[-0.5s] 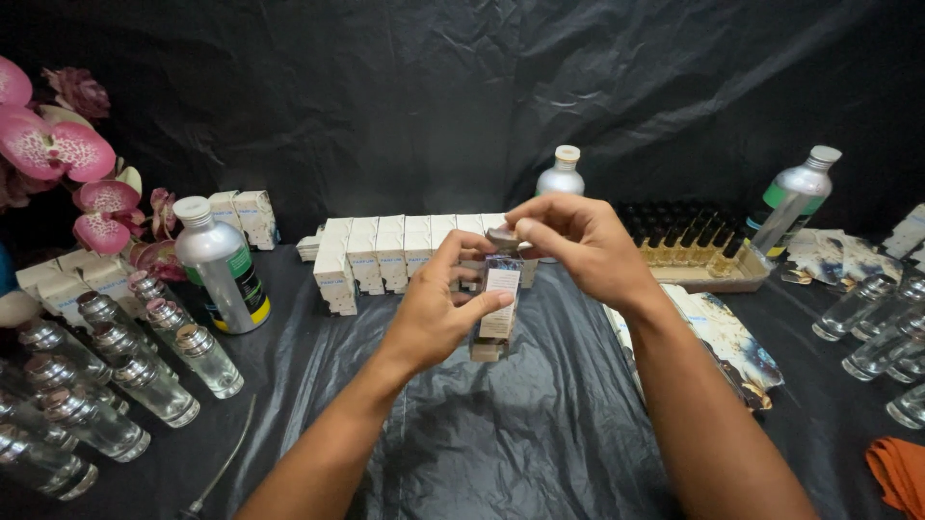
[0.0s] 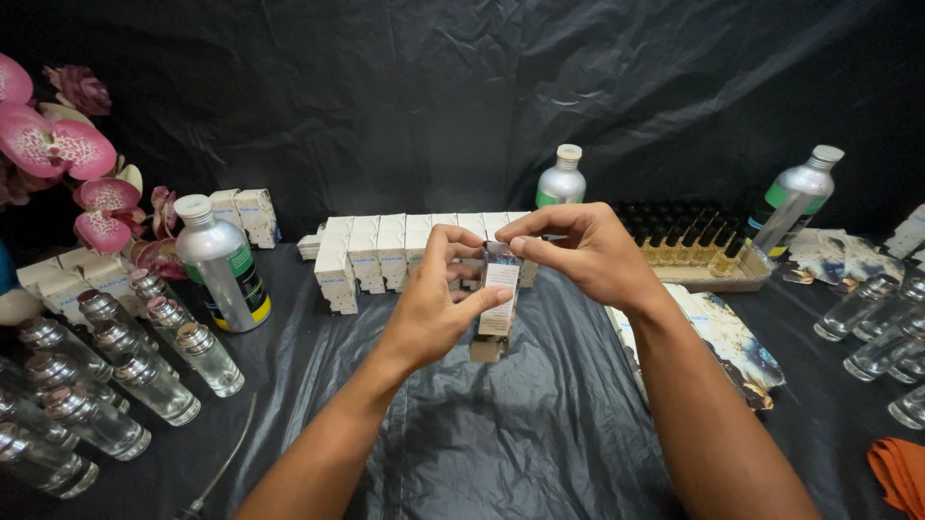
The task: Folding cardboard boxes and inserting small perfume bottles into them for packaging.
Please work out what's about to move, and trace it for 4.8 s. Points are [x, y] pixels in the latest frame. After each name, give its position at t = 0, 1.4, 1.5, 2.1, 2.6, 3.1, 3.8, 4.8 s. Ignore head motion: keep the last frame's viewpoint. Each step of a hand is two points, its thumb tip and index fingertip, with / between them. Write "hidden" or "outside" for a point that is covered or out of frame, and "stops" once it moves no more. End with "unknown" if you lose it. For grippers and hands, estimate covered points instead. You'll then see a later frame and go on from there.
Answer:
small printed cardboard perfume box: [496, 300] [546, 289] [551, 294] [601, 307] [605, 306] [581, 304] [459, 316] [452, 321]
small amber perfume bottle with black cap: [727, 257] [727, 257] [727, 257] [734, 261] [737, 262] [705, 211] [456, 286] hidden
left hand: [507, 290]/[475, 245] [552, 344]/[537, 290] [559, 338]/[542, 299] [612, 326]/[594, 296] [620, 325]/[600, 291] [595, 318]/[570, 290] [478, 326]/[455, 296] [470, 328]/[437, 280]
right hand: [510, 247]/[501, 234] [532, 296]/[530, 218] [538, 302]/[531, 226] [719, 238]/[721, 230] [741, 258]/[735, 246] [721, 202]/[720, 186] [472, 265]/[463, 250] [451, 278]/[442, 275]

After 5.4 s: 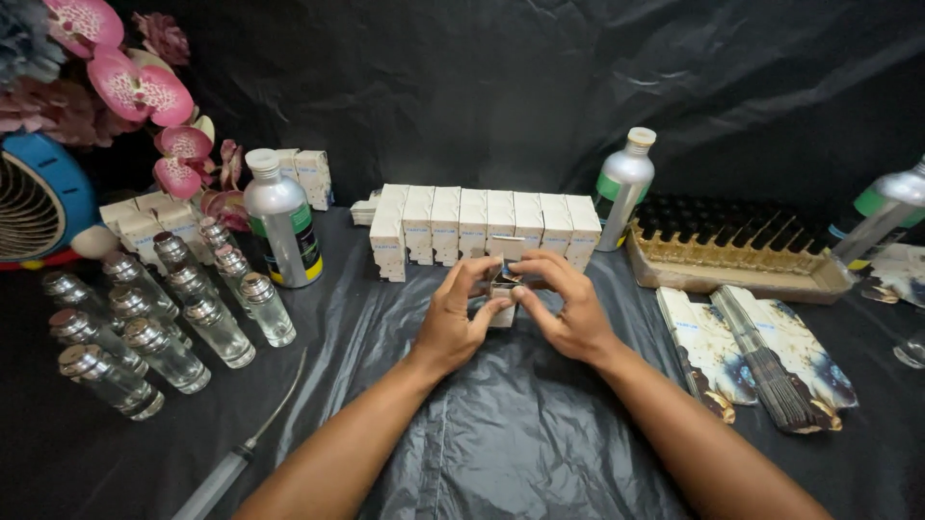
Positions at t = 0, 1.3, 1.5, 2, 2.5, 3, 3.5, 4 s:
small printed cardboard perfume box: [503, 296] [505, 297] [505, 297] [516, 288] [515, 291] [468, 267] [415, 249] [413, 253]
left hand: [509, 299]/[500, 261] [509, 295]/[497, 271] [509, 294]/[503, 275] [509, 295]/[506, 273] [509, 303]/[506, 259] [436, 274]/[423, 235] [424, 272]/[399, 223] [411, 266]/[399, 224]
right hand: [518, 287]/[514, 265] [513, 278]/[518, 274] [511, 282]/[516, 276] [519, 288]/[520, 275] [523, 294]/[522, 276] [476, 263]/[481, 248] [422, 244]/[417, 227] [427, 254]/[418, 234]

